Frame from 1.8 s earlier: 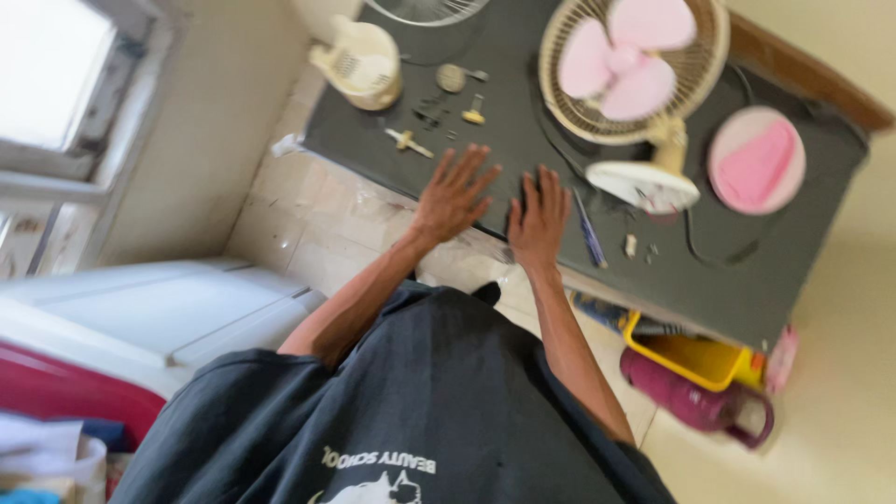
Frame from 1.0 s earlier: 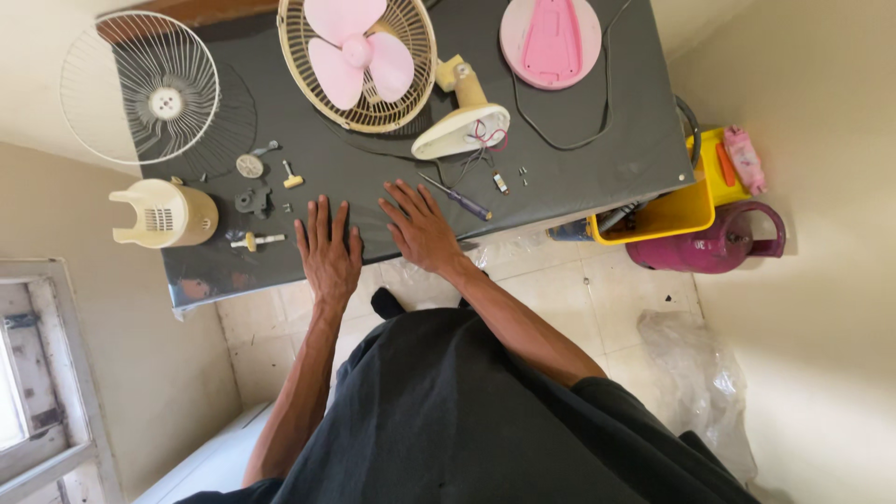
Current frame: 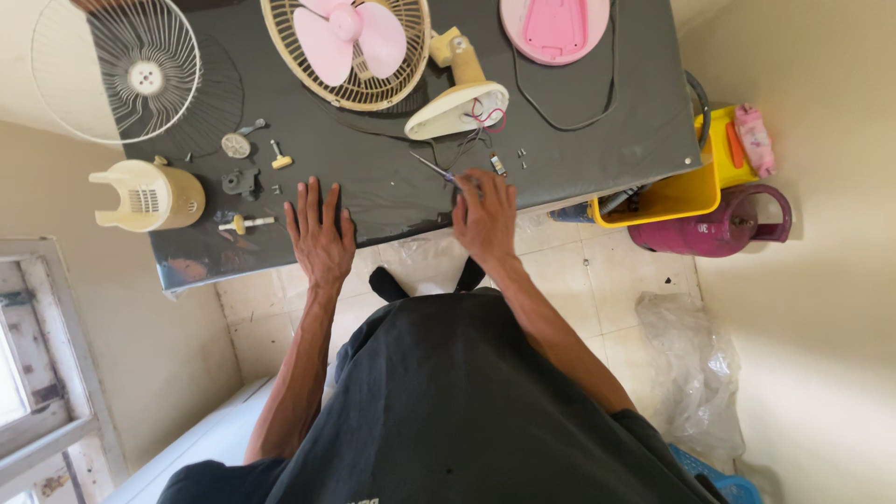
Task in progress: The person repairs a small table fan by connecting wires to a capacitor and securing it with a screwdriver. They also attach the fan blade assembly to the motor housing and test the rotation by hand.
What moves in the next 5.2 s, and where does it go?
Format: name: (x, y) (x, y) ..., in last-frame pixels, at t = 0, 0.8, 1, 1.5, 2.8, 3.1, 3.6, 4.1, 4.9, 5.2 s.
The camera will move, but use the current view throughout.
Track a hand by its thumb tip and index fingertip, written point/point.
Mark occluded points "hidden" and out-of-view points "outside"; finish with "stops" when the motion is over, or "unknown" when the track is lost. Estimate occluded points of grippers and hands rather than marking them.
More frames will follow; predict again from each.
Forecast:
blue-handled screwdriver: (445, 175) (373, 181) (373, 176) (413, 180) (408, 190) stops
small brown and white switch component: (497, 165) (497, 165) (497, 165) (497, 165) (499, 184) (503, 182) (501, 180) (489, 181) (455, 170) (453, 168)
left hand: (343, 210)/(334, 185) (342, 214)/(328, 192) (342, 211)/(329, 189) (358, 205)/(345, 182) (400, 155)/(397, 126) (395, 161)/(395, 133) (446, 185)/(451, 160) (485, 184)/(480, 165) (457, 178)/(457, 161) (451, 178)/(455, 161)
right hand: (462, 202)/(457, 182) (396, 200)/(393, 182) (397, 196)/(394, 177) (431, 200)/(436, 180) (504, 194)/(511, 183) (506, 192)/(513, 185) (506, 191)/(512, 182) (498, 193)/(500, 184) (509, 186)/(515, 177) (509, 181)/(512, 178)

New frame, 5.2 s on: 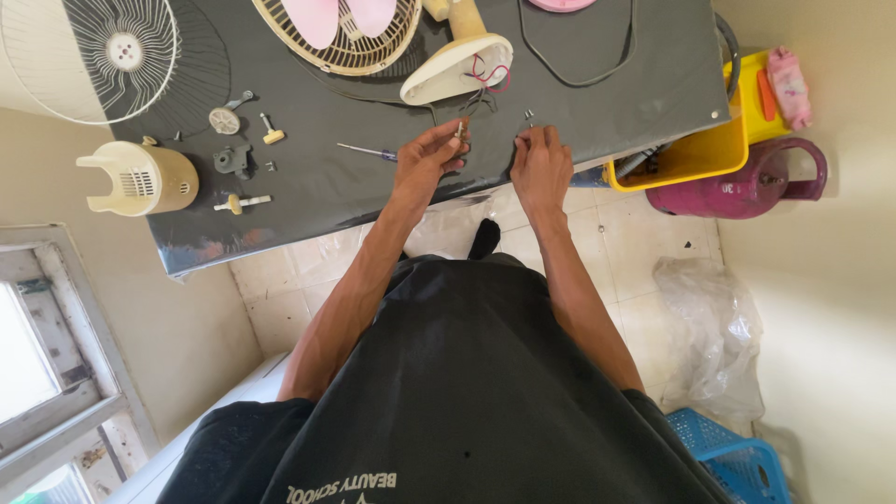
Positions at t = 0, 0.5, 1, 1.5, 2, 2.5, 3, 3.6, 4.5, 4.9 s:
small brown and white switch component: (461, 132) (464, 121) (437, 100) (445, 82) (437, 82) (435, 78) (433, 74) (430, 71) (429, 77) (428, 79)
cream fan stand with wires: (458, 63) (458, 63) (458, 63) (458, 63) (458, 63) (458, 63) (456, 41) stops
left hand: (457, 141)/(461, 123) (456, 137)/(461, 119) (433, 114)/(432, 93) (431, 95)/(430, 79) (424, 91)/(420, 75) (422, 83)/(415, 74) (421, 72)/(406, 71) (415, 77)/(393, 58) (417, 87)/(402, 53) (417, 88)/(403, 55)
right hand: (521, 142)/(523, 139) (504, 148)/(505, 144) (493, 129)/(495, 125) (463, 98)/(464, 93) (453, 95)/(456, 89) (446, 94)/(449, 86) (444, 90)/(446, 83) (441, 92)/(442, 84) stops

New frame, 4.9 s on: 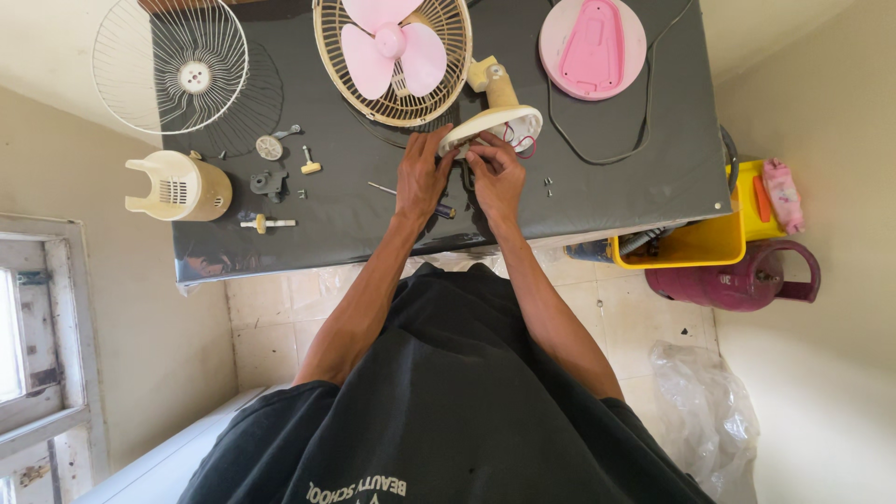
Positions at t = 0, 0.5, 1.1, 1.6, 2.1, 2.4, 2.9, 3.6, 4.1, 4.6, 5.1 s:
left hand: (455, 152)/(448, 124) (454, 152)/(449, 125) (455, 153)/(450, 124) (457, 151)/(454, 124) (454, 165)/(455, 134) (453, 170)/(457, 140) (452, 168)/(463, 140) (451, 167)/(463, 142) (451, 155)/(462, 141) (449, 153)/(459, 142) (465, 151)/(461, 142)
right hand: (469, 155)/(471, 148) (468, 155)/(469, 148) (468, 153)/(470, 147) (466, 152)/(467, 144) (468, 151)/(471, 146) (470, 151)/(475, 148) (470, 151)/(479, 149) (476, 145)/(489, 137) (478, 145)/(489, 135) (475, 144)/(485, 135) (474, 143)/(485, 141)

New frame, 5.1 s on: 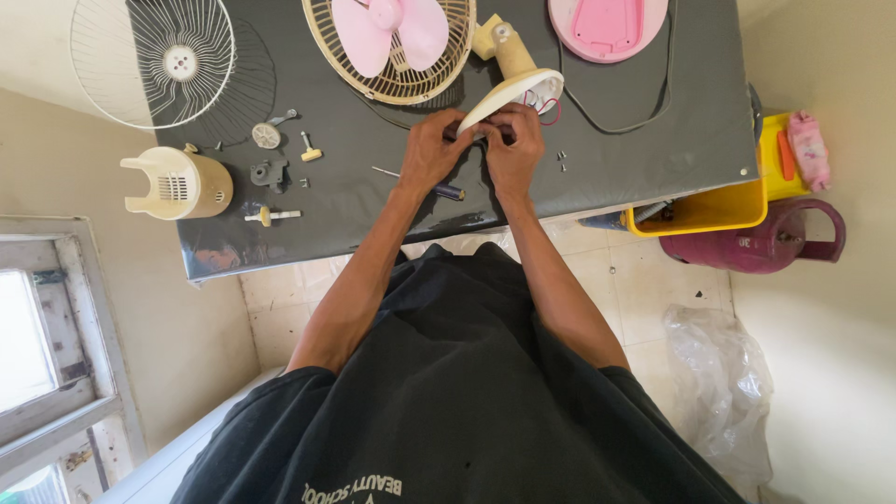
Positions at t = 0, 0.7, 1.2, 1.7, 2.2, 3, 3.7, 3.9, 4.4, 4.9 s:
blue-handled screwdriver: (424, 183) (424, 183) (424, 183) (464, 194) (546, 202) (512, 159) (510, 152) (511, 152) (518, 146) (506, 129)
small brown and white switch component: hidden hidden (484, 124) (484, 124) (484, 124) (490, 121) (490, 119) (490, 118) (498, 108) (490, 95)
cream fan stand with wires: (512, 95) (512, 95) (511, 101) (510, 107) (507, 111) (512, 108) (512, 106) (512, 106) (520, 95) (515, 77)
left hand: (472, 132)/(468, 122) (472, 131)/(465, 119) (472, 132)/(464, 124) (466, 135)/(462, 124) (463, 135)/(459, 125) (466, 133)/(465, 116) (466, 130)/(465, 113) (467, 130)/(466, 114) (475, 118)/(472, 110) (470, 99)/(469, 98)
right hand: (482, 122)/(493, 120) (485, 124)/(491, 116) (486, 171)/(490, 163) (474, 206)/(473, 194) (565, 223)/(559, 200) (514, 177)/(511, 160) (514, 172)/(511, 156) (513, 173)/(512, 155) (519, 172)/(520, 147) (506, 153)/(509, 131)

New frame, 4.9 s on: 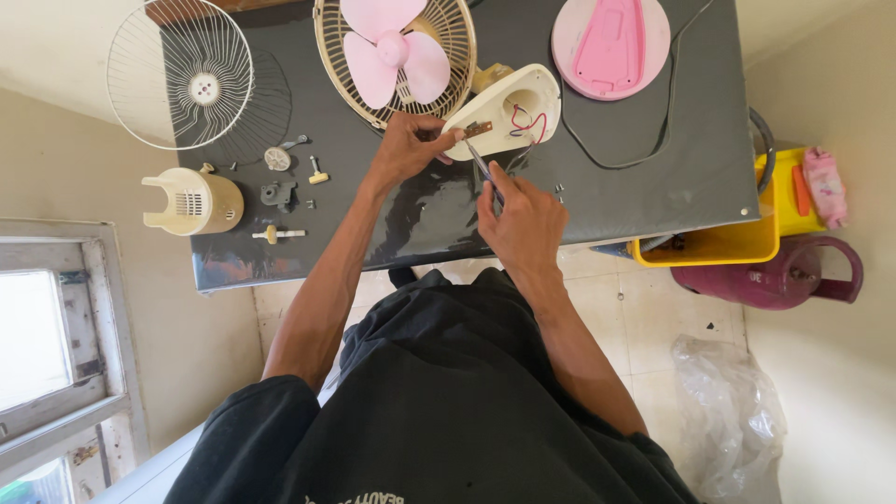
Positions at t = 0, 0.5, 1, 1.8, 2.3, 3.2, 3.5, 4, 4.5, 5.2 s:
blue-handled screwdriver: (482, 167) (481, 161) (484, 162) (482, 161) (486, 165) (491, 171) (492, 171) stops
left hand: (460, 132)/(460, 130) (456, 129)/(459, 126) (459, 129)/(462, 127) (460, 133)/(462, 133) (464, 140)/(465, 138) (471, 154)/(469, 146) (472, 154)/(468, 145) (472, 155)/(468, 145) (480, 154)/(469, 146) (479, 152)/(466, 148)
right hand: (487, 187)/(491, 165) (486, 179)/(490, 158) (489, 179)/(488, 157) (488, 177)/(487, 155) (493, 177)/(497, 163) (492, 181)/(506, 181) stops

